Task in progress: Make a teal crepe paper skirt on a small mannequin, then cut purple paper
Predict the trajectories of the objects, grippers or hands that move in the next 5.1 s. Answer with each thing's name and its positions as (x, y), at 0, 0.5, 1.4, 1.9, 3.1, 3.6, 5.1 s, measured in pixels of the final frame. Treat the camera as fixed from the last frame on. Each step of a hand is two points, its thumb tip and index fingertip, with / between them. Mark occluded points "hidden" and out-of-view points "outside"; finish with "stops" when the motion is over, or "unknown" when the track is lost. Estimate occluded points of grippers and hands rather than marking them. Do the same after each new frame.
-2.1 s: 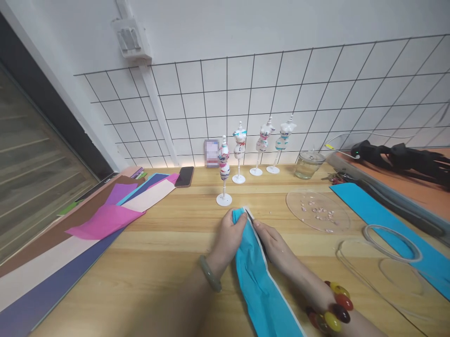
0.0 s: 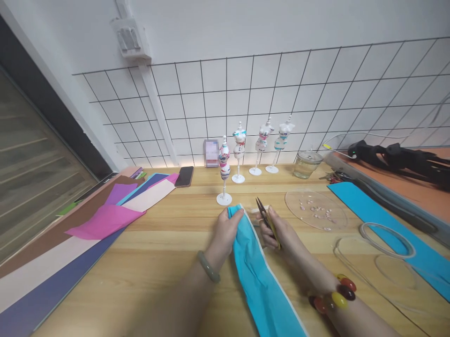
teal crepe paper strip with white taped edge: (259, 279) (266, 278) (264, 273) (264, 273) (263, 275) (255, 269) (258, 270)
yellow-handled thread snips: (268, 222) (269, 213) (268, 215) (269, 214) (264, 217) (256, 221) (251, 219)
left hand: (245, 211)/(242, 214) (260, 224)/(261, 221) (259, 223)/(259, 221) (259, 223)/(259, 221) (251, 217)/(249, 219) (241, 209)/(237, 211) (246, 212)/(244, 215)
right hand: (265, 211)/(256, 221) (260, 216)/(270, 229) (256, 220)/(261, 227) (257, 218)/(261, 225) (252, 221)/(258, 229) (255, 217)/(255, 234) (252, 221)/(243, 232)

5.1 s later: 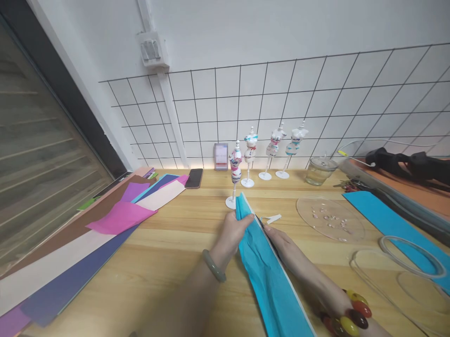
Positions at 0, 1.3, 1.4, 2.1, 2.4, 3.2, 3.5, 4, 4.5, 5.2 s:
left hand: (256, 216)/(254, 219) (261, 218)/(258, 222) (261, 218)/(258, 222) (261, 219)/(259, 222) (262, 221)/(261, 223) (265, 223)/(264, 225) (265, 223)/(265, 225) (266, 225)/(266, 225) stops

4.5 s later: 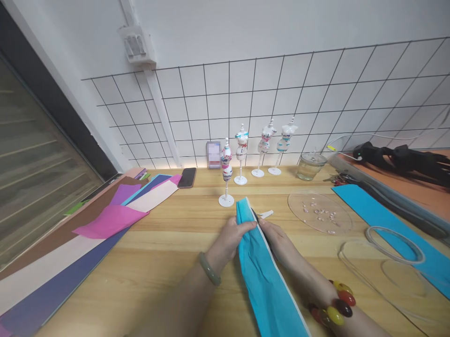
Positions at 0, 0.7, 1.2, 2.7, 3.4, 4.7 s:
teal crepe paper strip with white taped edge: (265, 276) (266, 277) (264, 276) (253, 270) (227, 244) (222, 243)
yellow-handled thread snips: (258, 220) (258, 219) (277, 215) (342, 200) (329, 204) (332, 198)
thin teal and white paper offcut: hidden hidden hidden (249, 232) (249, 232) (270, 241)
left hand: (258, 223)/(258, 223) (259, 224)/(259, 222) (258, 223)/(255, 224) outside/(236, 317) (164, 269)/(172, 258) (251, 261)/(255, 260)
right hand: (259, 220)/(249, 228) (261, 219)/(248, 226) (278, 207)/(270, 218) (317, 196)/(318, 197) (306, 202)/(310, 200) (309, 196)/(306, 194)

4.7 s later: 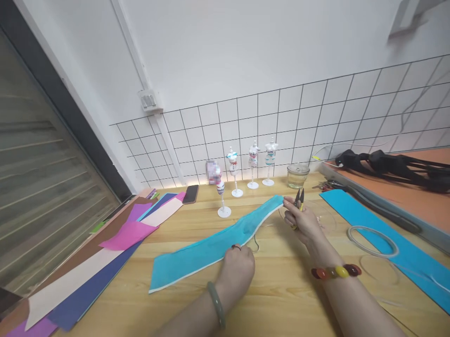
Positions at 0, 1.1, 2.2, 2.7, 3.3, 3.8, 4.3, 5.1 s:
teal crepe paper strip with white taped edge: (218, 246) (225, 242) (217, 240) (226, 237) (228, 246) (223, 254) (218, 251) (223, 254)
yellow-handled thread snips: (300, 201) (280, 209) (270, 213) (275, 212) (268, 213) stops
thin teal and white paper offcut: (254, 241) (252, 177) (253, 200) stops
left hand: (244, 262)/(247, 262) (259, 170)/(258, 170) (230, 223)/(232, 227) (241, 224)/(239, 228) (247, 228)/(253, 227) (239, 235)/(238, 244) (201, 243)/(203, 242) (149, 259)/(150, 263)
right hand: (283, 201)/(284, 200) (269, 212)/(269, 212) (267, 216)/(268, 211) (273, 221)/(270, 220) (282, 200)/(270, 208) (272, 211)/(273, 218) (274, 211)/(280, 221) (276, 216)/(278, 223)

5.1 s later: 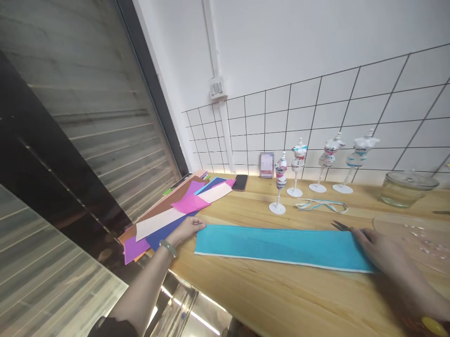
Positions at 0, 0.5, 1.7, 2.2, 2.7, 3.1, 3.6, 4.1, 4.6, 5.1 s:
teal crepe paper strip with white taped edge: (278, 246) (274, 236) stops
small mannequin with pink and purple pattern: (281, 182) (281, 182) (281, 182) (279, 179) (260, 190) (279, 208) (264, 198) (254, 192) (255, 192) (259, 194)
left hand: (207, 226)/(206, 229) (203, 213)/(203, 218) (248, 203)/(244, 197) (284, 189)/(280, 190) (265, 204)/(264, 207) (284, 222)/(282, 227) (269, 211)/(268, 214) (259, 206)/(260, 206) (260, 207)/(259, 205) (264, 208)/(263, 207)
right hand: (352, 231)/(352, 239) (352, 228)/(349, 238) (336, 228)/(331, 225) (325, 230)/(318, 230) (316, 233)/(312, 233) (299, 235)/(293, 229) (294, 236)/(289, 234) (291, 238)/(287, 240) (302, 233)/(298, 234) outside

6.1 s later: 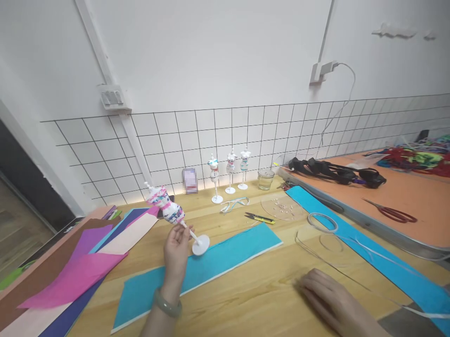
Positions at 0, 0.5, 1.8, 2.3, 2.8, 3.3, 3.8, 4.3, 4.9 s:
yellow-handled thread snips: (260, 218) (260, 218) (260, 218) (260, 218) (260, 218) (257, 216) (296, 211) (308, 236) (303, 236)
long strip of white tape: (309, 252) (309, 252) (309, 252) (287, 279) (291, 257) (291, 290) (292, 264) stops
left hand: (191, 227)/(186, 224) (189, 228)/(187, 224) (238, 251)/(237, 244) (295, 264)/(290, 268) (301, 258)/(290, 247) (298, 258)/(295, 256) (295, 255)/(292, 253) (290, 252)/(290, 251) (293, 250)/(291, 250)
right hand: (309, 295)/(299, 292) (308, 293)/(299, 292) (320, 279)/(312, 275) unknown

